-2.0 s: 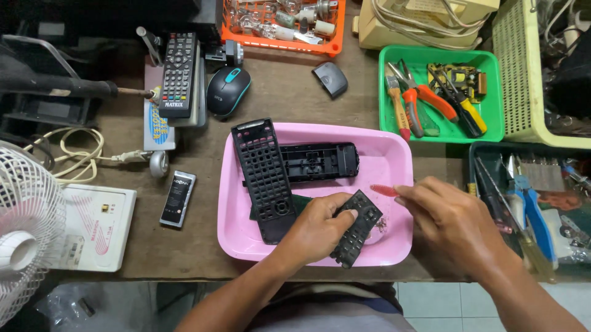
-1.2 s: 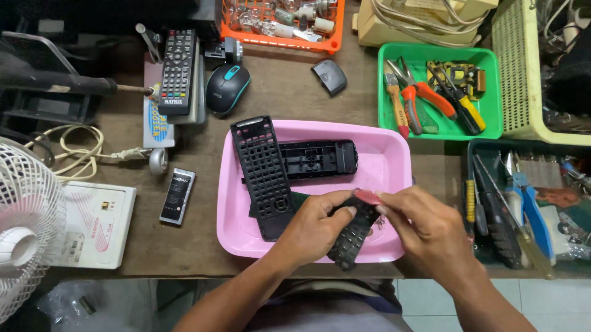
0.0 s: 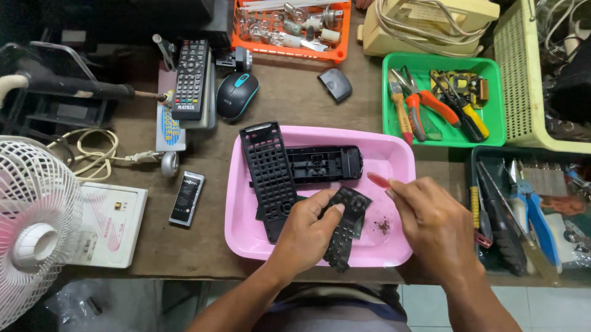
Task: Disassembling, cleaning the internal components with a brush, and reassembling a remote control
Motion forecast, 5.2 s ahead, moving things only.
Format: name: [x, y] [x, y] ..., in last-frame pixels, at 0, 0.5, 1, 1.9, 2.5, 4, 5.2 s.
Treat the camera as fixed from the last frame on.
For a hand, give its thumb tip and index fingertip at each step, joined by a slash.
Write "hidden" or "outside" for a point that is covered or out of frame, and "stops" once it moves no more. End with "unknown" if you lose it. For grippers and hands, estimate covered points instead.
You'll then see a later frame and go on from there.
black rubber remote keypad: [345, 228] [345, 230] [342, 232] [339, 220] [331, 216] stops
red toothbrush: [383, 183] [371, 177] [352, 197] [360, 197] [367, 192] [355, 195] [349, 178]
left hand: [342, 206]/[355, 208] [338, 208]/[356, 192] [339, 203]/[355, 202] [333, 202]/[350, 191] [325, 200]/[341, 193] stops
right hand: [392, 194]/[389, 183] [378, 188]/[363, 170] [362, 207]/[360, 196] [368, 208]/[366, 198] [372, 201]/[371, 195] [362, 204]/[360, 195] [360, 190]/[354, 176]

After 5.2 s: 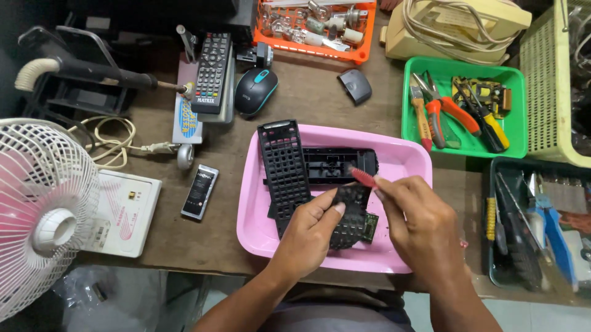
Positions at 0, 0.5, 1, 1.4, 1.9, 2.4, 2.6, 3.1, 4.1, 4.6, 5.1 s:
red toothbrush: [369, 182] [382, 179] [410, 187] [387, 195] [379, 210] [391, 212] [361, 207] [373, 212] [370, 211] [391, 225] [380, 197]
left hand: [343, 204]/[362, 193] [346, 204]/[365, 193] [353, 215]/[363, 204] [353, 217]/[367, 194] [350, 219]/[367, 206] [351, 215]/[366, 205] [357, 217]/[371, 203] [354, 218]/[373, 207] [352, 214]/[366, 190] [349, 208]/[361, 195] [351, 215]/[366, 204]
right hand: [381, 194]/[375, 180] [392, 186]/[385, 181] [385, 201]/[387, 183] [402, 204]/[375, 186] [400, 221]/[392, 214] [412, 226]/[403, 219] [381, 219]/[372, 212] [391, 224]/[383, 216] [383, 223]/[378, 214] [403, 238]/[401, 227] [393, 214]/[388, 201]

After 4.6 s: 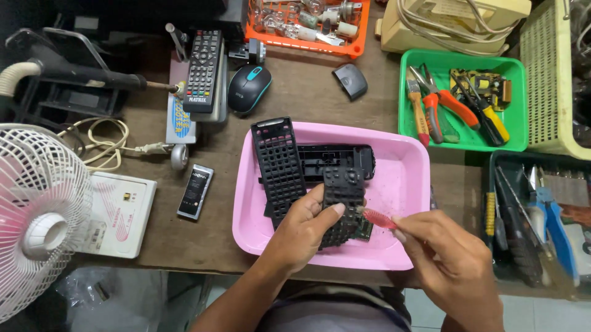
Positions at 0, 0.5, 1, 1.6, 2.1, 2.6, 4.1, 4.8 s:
black rubber remote keypad: [344, 203] [346, 205] [352, 206] [349, 207] [350, 207] [348, 216] [342, 216] [342, 219]
red toothbrush: [386, 222] [375, 194] [350, 197] [358, 201] [406, 194] [380, 206] [401, 197] [390, 214]
left hand: [344, 206]/[356, 193] [346, 213]/[361, 201] [348, 210]/[361, 201] [347, 211]/[363, 201] [354, 212]/[363, 193] [349, 204]/[360, 199] stops
right hand: [399, 236]/[396, 225] [389, 211]/[383, 198] [368, 209]/[359, 195] [373, 215]/[367, 203] [415, 207]/[414, 198] [388, 221]/[386, 212] [411, 211]/[406, 200] [400, 227]/[396, 219]

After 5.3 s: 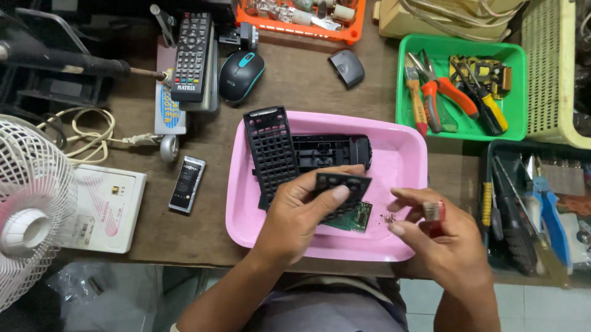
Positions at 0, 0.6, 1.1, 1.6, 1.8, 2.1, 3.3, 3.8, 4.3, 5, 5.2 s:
black rubber remote keypad: [343, 191] [451, 195] [450, 197] [444, 196] [444, 199] [443, 200] [392, 237] [356, 253] [348, 229] [346, 219] [346, 221]
red toothbrush: [435, 219] [524, 213] [513, 213] [505, 214] [505, 213] [505, 216] [462, 222] [429, 225] [422, 209] [386, 199] [376, 195]
green circuit board: [346, 216] [304, 201] [307, 200] [329, 143] [315, 119] [310, 115] [294, 135] stops
left hand: [347, 190]/[358, 170] [348, 209]/[359, 199] [348, 210]/[359, 200] [334, 144]/[336, 118] [319, 125]/[319, 100] [335, 147]/[319, 105] [392, 224]/[403, 225] [357, 225]/[381, 231] [346, 213]/[361, 198] [346, 196]/[361, 187] [343, 189]/[359, 172]
right hand: [394, 225]/[393, 194] [472, 207]/[490, 208] [468, 210]/[482, 210] [461, 211]/[475, 208] [461, 210]/[474, 210] [460, 213]/[464, 213] [433, 226]/[428, 202] [410, 226]/[422, 205] [421, 220]/[419, 204] [393, 221]/[392, 196] [387, 215]/[381, 191]

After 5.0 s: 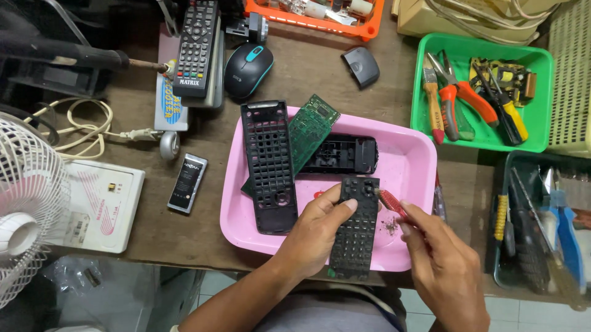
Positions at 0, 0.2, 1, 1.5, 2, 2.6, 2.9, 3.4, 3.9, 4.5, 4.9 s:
red toothbrush: [399, 207] [389, 203] [373, 200] [391, 169] [374, 196] [395, 211] [354, 215] [368, 220] [367, 228] [376, 232] [413, 232]
left hand: [356, 202]/[373, 194] [355, 197]/[371, 178] [355, 199]/[371, 178] [354, 201]/[372, 197] [350, 200]/[368, 191] [324, 179]/[360, 185] [340, 187]/[363, 190] [347, 192]/[363, 201] [349, 194]/[360, 212] [351, 196]/[360, 215] [351, 193]/[361, 210]
right hand: [404, 231]/[405, 205] [399, 225]/[394, 200] [397, 230]/[381, 204] [414, 197]/[400, 165] [397, 221]/[384, 195] [405, 232]/[401, 209] [377, 235]/[361, 213] [394, 242]/[376, 217] [397, 249]/[374, 227] [402, 250]/[383, 233] [437, 250]/[418, 230]

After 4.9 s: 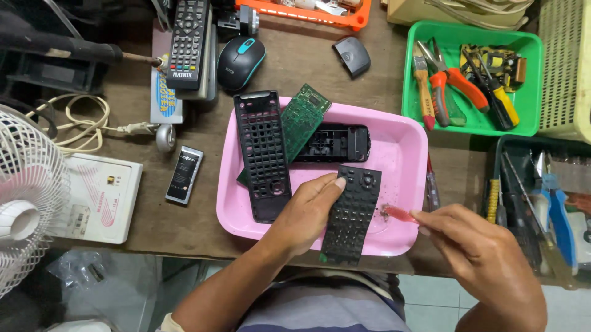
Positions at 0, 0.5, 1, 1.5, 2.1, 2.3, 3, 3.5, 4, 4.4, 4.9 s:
black rubber remote keypad: [352, 214] [353, 215] [356, 220] [347, 218] [352, 215] [349, 217] [356, 216] [379, 214] [363, 202] [341, 193] [342, 203]
red toothbrush: [406, 217] [392, 221] [374, 209] [378, 211] [371, 206] [394, 207] [428, 199] [453, 192] [443, 211] [426, 219] [420, 226]
left hand: [345, 181]/[355, 197] [348, 181]/[360, 197] [350, 185]/[348, 209] [341, 183]/[347, 202] [344, 183]/[355, 201] [341, 185]/[345, 205] [349, 184]/[361, 193] [369, 233]/[380, 216] [269, 171]/[342, 175] [235, 197]/[328, 161] [329, 328]/[309, 183]
right hand: [430, 234]/[412, 214] [411, 236]/[403, 222] [392, 225]/[384, 213] [396, 225]/[388, 215] [389, 218]/[381, 212] [410, 217]/[403, 215] [406, 204]/[404, 183] [415, 184]/[413, 172] [410, 199]/[407, 173] [391, 210]/[388, 174] [384, 210]/[388, 179]

